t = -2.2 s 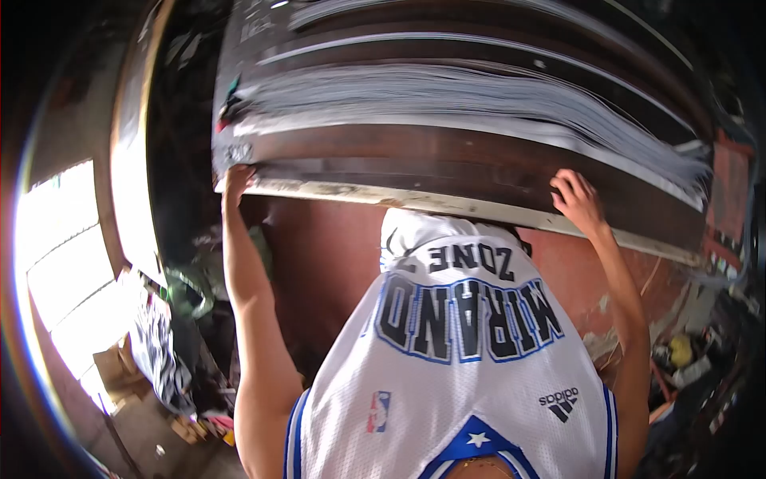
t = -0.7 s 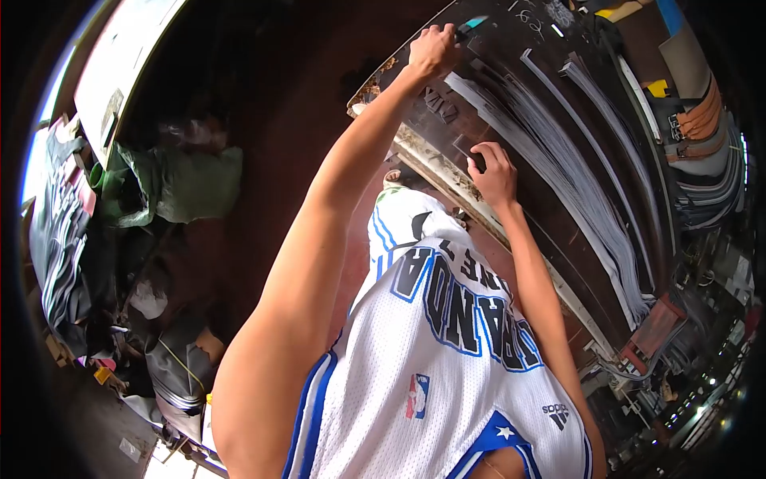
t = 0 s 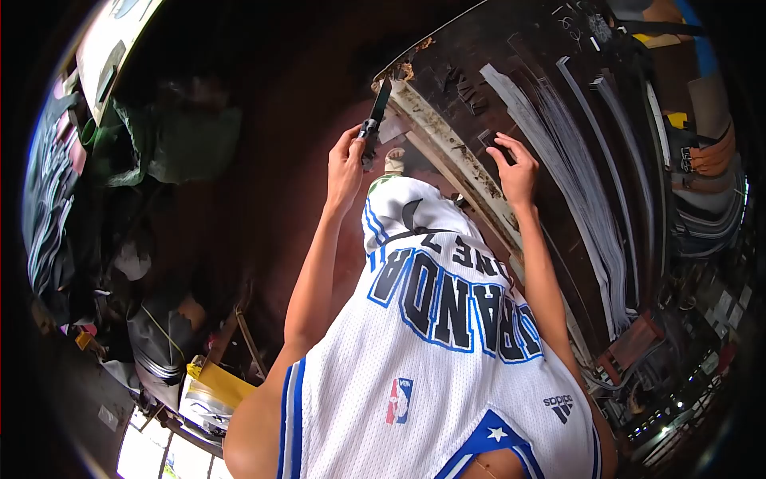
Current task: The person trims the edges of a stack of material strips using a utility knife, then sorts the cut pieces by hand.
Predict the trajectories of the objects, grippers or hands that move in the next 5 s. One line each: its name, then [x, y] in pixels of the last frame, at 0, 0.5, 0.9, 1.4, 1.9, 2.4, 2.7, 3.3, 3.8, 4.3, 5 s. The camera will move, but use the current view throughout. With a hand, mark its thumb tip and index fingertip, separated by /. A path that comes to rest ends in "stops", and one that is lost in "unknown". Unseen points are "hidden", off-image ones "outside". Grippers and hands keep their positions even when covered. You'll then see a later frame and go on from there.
red-handled utility knife: [375, 119] [379, 112] [382, 114] [394, 121] [460, 146] [490, 157] [494, 159] stops
stack of dark brown strips: [548, 234] [547, 234] [546, 235] [545, 236] [545, 230] [558, 242] [557, 244] [558, 245] [559, 246] [554, 239] [553, 233]
left hand: [360, 136]/[370, 126] [366, 123]/[373, 115] [369, 128]/[377, 120] [382, 132]/[385, 122] [456, 159]/[453, 144] [493, 175]/[488, 166] [499, 176]/[495, 169] [500, 177]/[493, 169] [495, 187]/[504, 168] [489, 186]/[496, 167] [491, 183]/[497, 165]
right hand: [490, 149]/[498, 139] [490, 151]/[497, 143] [490, 152]/[495, 144] [491, 151]/[496, 143] [489, 154]/[496, 144] [507, 164]/[513, 155] [509, 167]/[515, 158] [510, 168]/[516, 161] [511, 167]/[517, 167] [499, 162]/[505, 158] [493, 163]/[499, 163]

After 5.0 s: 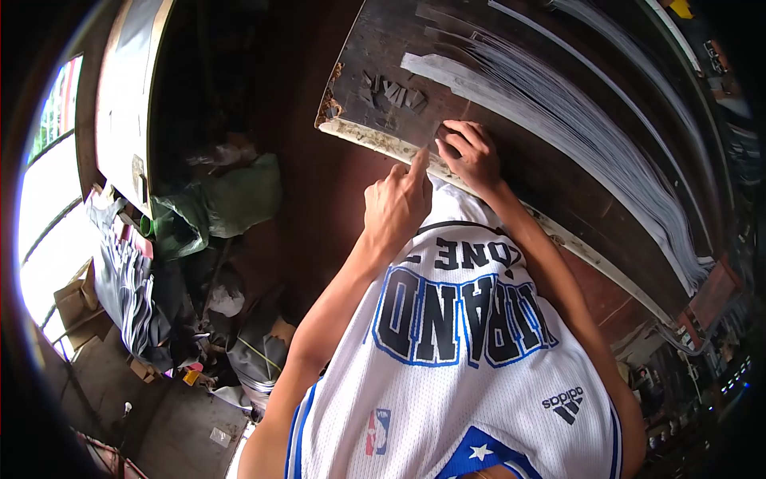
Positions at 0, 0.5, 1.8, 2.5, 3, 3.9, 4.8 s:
stack of dark brown strips: [546, 199] [546, 191] [537, 200] [534, 190] [528, 176] [533, 207] [536, 190]
left hand: [421, 176]/[424, 152] [419, 185]/[425, 152] [413, 194]/[417, 162] stops

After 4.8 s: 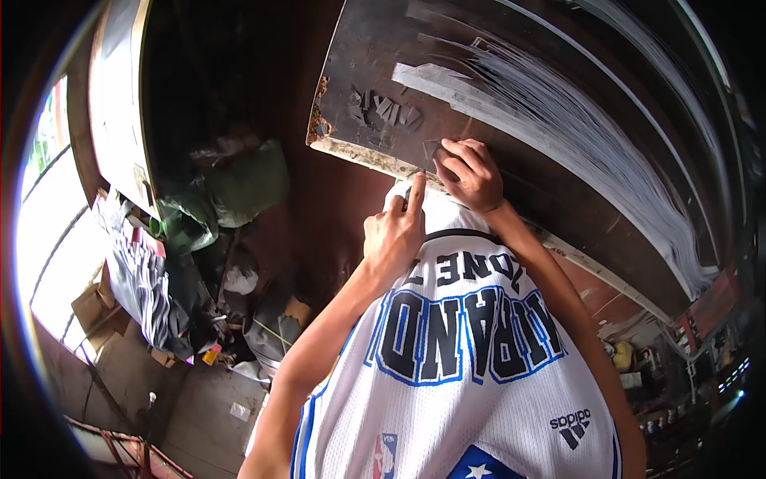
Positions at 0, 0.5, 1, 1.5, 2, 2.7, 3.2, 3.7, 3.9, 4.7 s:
red-handled utility knife: [420, 172] [423, 167] [418, 177] [413, 170] [418, 166] [427, 162] [426, 167] [420, 172] [411, 164] [392, 172]
stack of dark brown strips: [547, 211] [537, 222] [546, 224] [538, 223] [534, 229] [540, 224] [540, 224] [541, 229] [545, 232] [561, 224]
left hand: [415, 213]/[418, 174] [420, 210]/[419, 173] [412, 214]/[417, 181] [399, 196]/[407, 173] [410, 201]/[415, 172] [417, 204]/[421, 168] [421, 205]/[420, 172] [416, 203]/[417, 180] [404, 191]/[406, 179] [384, 174]/[403, 164]
right hand: [441, 163]/[442, 156] [440, 160]/[441, 155] [442, 161]/[442, 153] [440, 156]/[440, 151] [440, 156]/[440, 150] [438, 160]/[442, 157] [440, 158]/[439, 152] [443, 151]/[440, 147] [442, 152]/[441, 147] [457, 142]/[456, 136]

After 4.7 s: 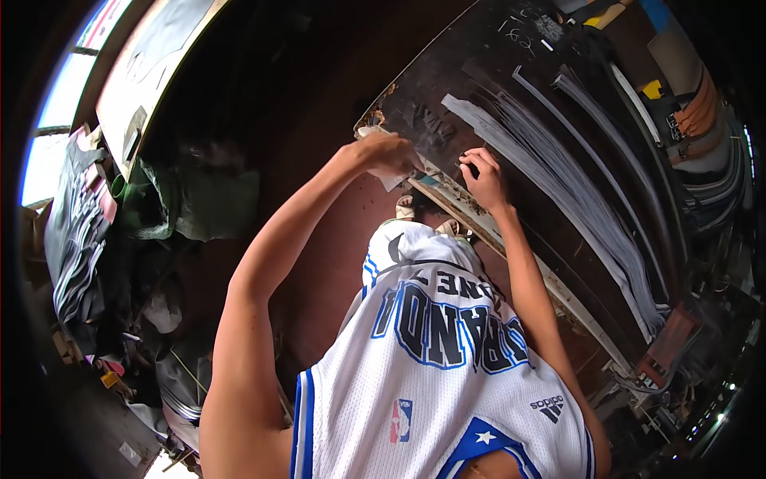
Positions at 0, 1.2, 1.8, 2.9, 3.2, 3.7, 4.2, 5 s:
red-handled utility knife: [413, 171] [409, 112] [443, 75] [289, 49] stops
stack of dark brown strips: [540, 237] [541, 240] [541, 242] [542, 240] [542, 237] [548, 251] [540, 246] [544, 198]
left hand: [408, 168]/[423, 168] [398, 108]/[414, 107] [438, 92]/[445, 68] [467, 177]/[468, 164] [471, 176]/[473, 164] [466, 168]/[460, 166] [362, 120]/[358, 119] [320, 63]/[319, 57]
right hand: [463, 166]/[463, 162] [469, 175]/[480, 165] [469, 179]/[482, 168] [479, 180]/[488, 168] [479, 186]/[487, 167] [481, 202]/[500, 183] [556, 266]/[570, 255] [679, 379]/[690, 367]

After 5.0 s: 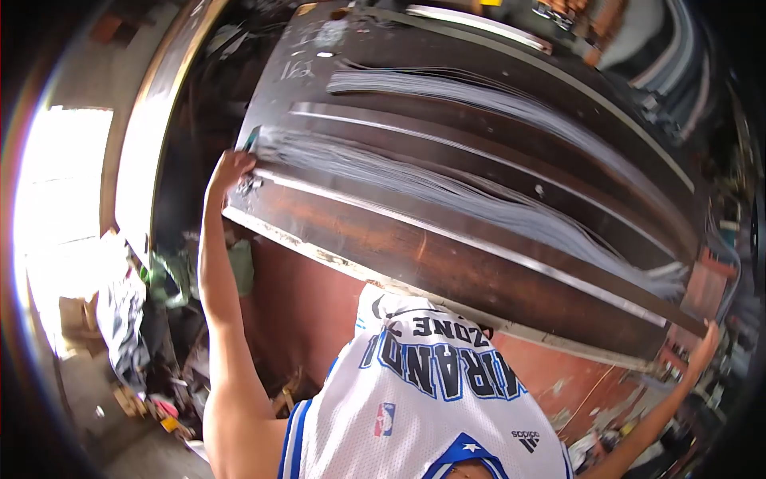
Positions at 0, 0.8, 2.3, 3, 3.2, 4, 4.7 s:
stack of dark brown strips: [479, 234] [492, 143] [524, 204] [536, 209] [532, 201] [465, 154] [442, 122]
left hand: [251, 164]/[249, 157] [274, 105]/[273, 106] [246, 106]/[243, 109] [234, 108]/[235, 111] [237, 104]/[235, 107] [266, 95]/[263, 98] [270, 92]/[267, 95]
right hand: [704, 335]/[712, 319] [725, 288]/[732, 269] [698, 288]/[703, 274] [681, 282]/[684, 263] [660, 266]/[666, 239] [547, 197]/[555, 164] [516, 175]/[519, 152]

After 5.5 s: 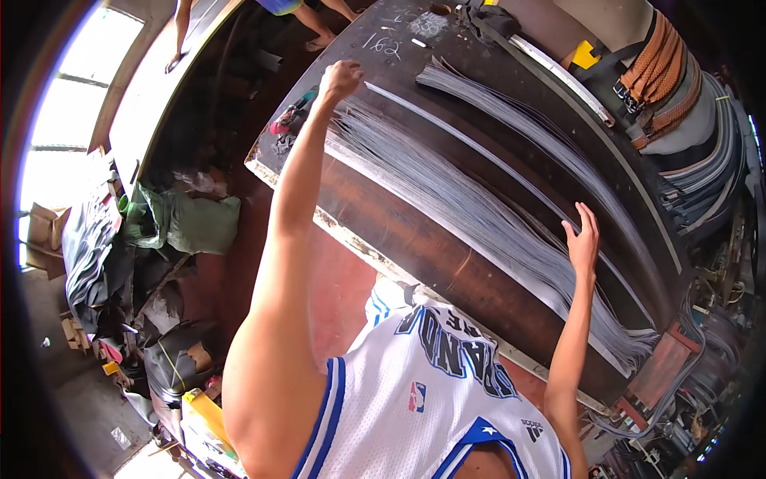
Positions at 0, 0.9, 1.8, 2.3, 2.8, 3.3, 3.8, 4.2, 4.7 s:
red-handled utility knife: [288, 116] [290, 116] [313, 83] stops
stack of grey strips: [467, 231] [467, 231] [449, 220] [443, 212] [445, 213] [444, 211] [448, 214] [446, 216] [445, 220]
left hand: [360, 75]/[357, 68] [293, 140]/[288, 128] [309, 98]/[308, 88] [302, 140]/[307, 128] [308, 136]/[313, 125] [308, 126]/[311, 117] [329, 141]/[329, 131] [323, 131]/[322, 127] [318, 127]/[317, 117]
right hand: [569, 219]/[578, 204] [437, 251]/[438, 245] [357, 169]/[357, 161] [354, 164]/[360, 155] [354, 170]/[361, 155] [364, 157]/[366, 151] stops

